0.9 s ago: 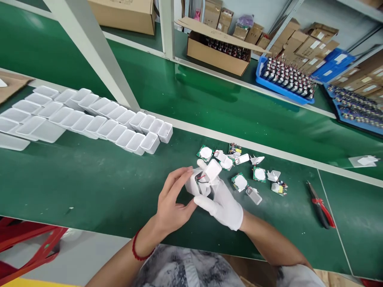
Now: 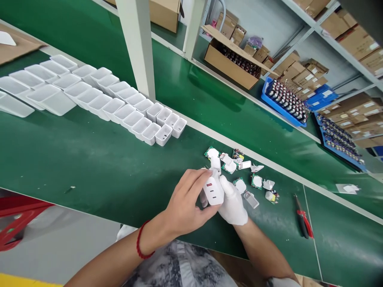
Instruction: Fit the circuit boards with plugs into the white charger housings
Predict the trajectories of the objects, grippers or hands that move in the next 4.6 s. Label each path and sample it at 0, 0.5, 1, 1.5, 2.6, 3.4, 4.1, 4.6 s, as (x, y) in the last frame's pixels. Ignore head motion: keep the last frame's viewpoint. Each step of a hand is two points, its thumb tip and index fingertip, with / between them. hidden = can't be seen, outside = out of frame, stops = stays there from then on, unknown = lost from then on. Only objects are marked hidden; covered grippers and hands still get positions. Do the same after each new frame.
white charger housing with board and plug: (214, 190) (198, 191) (246, 128) (323, 163) stops
white charger housing: (151, 133) (151, 133) (151, 133) (162, 160) (204, 179) (209, 184) (212, 187) (207, 178)
green circuit board with plug: (212, 154) (212, 154) (212, 154) (212, 154) (233, 184) (223, 186) (223, 188) (207, 175)
left hand: (216, 196)/(216, 174) (181, 195)/(185, 184) (158, 146)/(157, 132) (168, 170)/(166, 150) (208, 191)/(212, 165) (212, 192)/(218, 174) (213, 195)/(219, 177) (215, 189)/(204, 167)
right hand: (221, 176)/(206, 175) (210, 198)/(207, 180) (249, 127)/(254, 122) (211, 164)/(217, 148) (234, 196)/(243, 171) (230, 193)/(227, 186) (229, 195)/(223, 183) (219, 188)/(223, 161)

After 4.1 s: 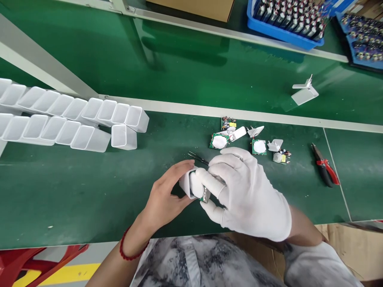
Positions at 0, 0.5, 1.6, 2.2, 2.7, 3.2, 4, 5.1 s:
white charger housing: (189, 184) (172, 179) (135, 207) hidden hidden (205, 86) (347, 101) (347, 101)
green circuit board with plug: (199, 185) (177, 172) (184, 172) hidden hidden hidden hidden hidden
white charger housing: (124, 136) (124, 136) (124, 136) (124, 136) (124, 136) (124, 136) (146, 157) (183, 179)
green circuit board with plug: (220, 141) (220, 141) (220, 141) (220, 141) (220, 141) (220, 141) (220, 141) (192, 190)
left hand: (197, 189)/(196, 168) (195, 184)/(172, 163) (174, 177)/(177, 154) (183, 186)/(173, 154) (186, 187)/(176, 158) (125, 160)/(111, 143) (149, 170)/(139, 153) (184, 188)/(183, 166)
right hand: (208, 191)/(200, 176) (187, 191)/(192, 148) (180, 178)/(170, 167) (196, 155)/(184, 162) (189, 155)/(175, 164) (220, 89)/(224, 75) (222, 151)/(219, 133) (200, 197)/(198, 186)

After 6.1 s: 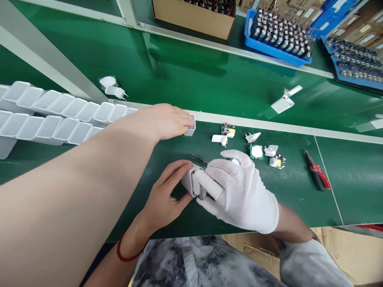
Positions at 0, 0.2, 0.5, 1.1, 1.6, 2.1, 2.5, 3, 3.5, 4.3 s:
white charger housing: (191, 182) (191, 176) (189, 175) (197, 168) (204, 173) (214, 174) (232, 167) (227, 173) (185, 186) (175, 148)
green circuit board with plug: (199, 185) (192, 174) (188, 173) (191, 168) (196, 175) hidden hidden hidden hidden hidden
black tweezers: (199, 160) (199, 160) (199, 160) (199, 160) (199, 160) (199, 160) (199, 160) (199, 160) (199, 160) (211, 182)
left hand: (190, 187)/(196, 168) (197, 186)/(190, 163) (195, 184)/(182, 162) (192, 180)/(184, 161) (188, 185)/(184, 167) (203, 193)/(197, 169) (199, 188)/(197, 170) (208, 196)/(202, 163) (189, 183)/(183, 174) (146, 141)/(163, 139)
right hand: (198, 190)/(196, 176) (194, 206)/(201, 154) (187, 180)/(177, 156) (191, 171)/(183, 153) (193, 181)/(186, 163) (207, 175)/(201, 155) (231, 155)/(208, 150) (220, 159)/(207, 151) (219, 177)/(215, 167) (206, 202)/(196, 190)

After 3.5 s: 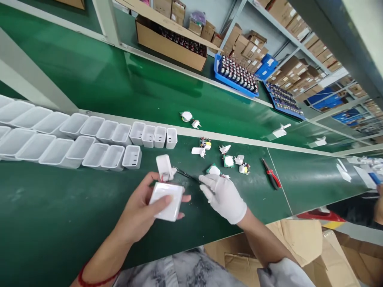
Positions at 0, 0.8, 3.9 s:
white charger housing: (166, 201) (153, 166) (259, 130)
black tweezers: (189, 176) (194, 186) (186, 179)
white charger housing: (132, 156) (132, 156) (134, 184)
green circuit board with plug: (187, 116) (187, 116) (248, 131)
left hand: (174, 192)/(168, 184) (135, 153)/(150, 152) (148, 186)/(140, 191)
right hand: (200, 185)/(195, 177) (191, 205)/(182, 195) (247, 130)/(250, 130)

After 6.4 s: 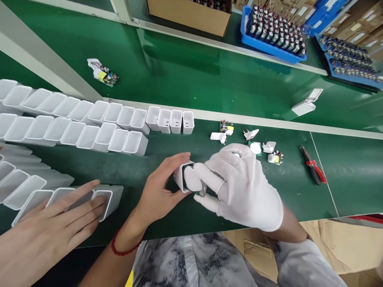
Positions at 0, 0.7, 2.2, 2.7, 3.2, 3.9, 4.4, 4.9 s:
white charger housing: (184, 177) (189, 180) (134, 178) (134, 185) (145, 180) (235, 100) (261, 84) (261, 84)
green circuit board with plug: (193, 179) (195, 181) (176, 161) (177, 162) (190, 155) hidden hidden hidden
white charger housing: hidden (117, 163) (117, 163) (117, 163) (117, 163) (117, 163) (130, 160) (139, 170)
green circuit board with plug: (105, 75) (105, 75) (105, 75) (105, 75) (105, 75) (105, 75) (105, 75) (195, 78)
left hand: (192, 185)/(193, 160) (194, 184)/(196, 163) (166, 160)/(169, 145) (166, 162)/(170, 148) (177, 163)/(180, 149) (136, 169)/(133, 154) (136, 171)/(140, 166) (134, 184)/(132, 161)
right hand: (200, 184)/(204, 178) (193, 188)/(193, 176) (174, 167)/(165, 152) (178, 167)/(167, 155) (185, 169)/(184, 153) (242, 103)/(243, 99) (245, 97)/(248, 86) (229, 97)/(240, 72)

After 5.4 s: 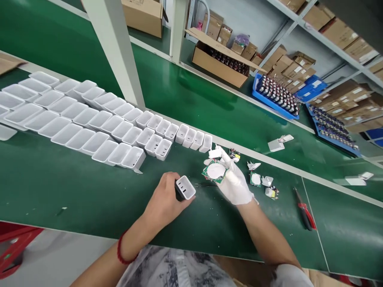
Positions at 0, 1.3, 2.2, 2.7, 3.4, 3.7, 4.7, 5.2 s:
white charger housing: (185, 188) (195, 196) (196, 198) (199, 205) (197, 209) (197, 205) (242, 182) hidden
green circuit board with plug: (215, 171) (207, 199) (205, 200) (198, 199) (192, 205) (194, 200) hidden hidden
left hand: (188, 193)/(181, 177) (204, 206)/(205, 177) (196, 187)/(205, 175) (209, 212)/(207, 185) (194, 205)/(198, 183) (196, 199)/(198, 180) (215, 219)/(219, 205) (191, 206)/(198, 199)
right hand: (227, 169)/(217, 148) (207, 223)/(236, 172) (201, 213)/(218, 179) (203, 201)/(191, 182) (199, 204)/(191, 185) (200, 200)/(190, 182) (249, 174)/(233, 170) unknown

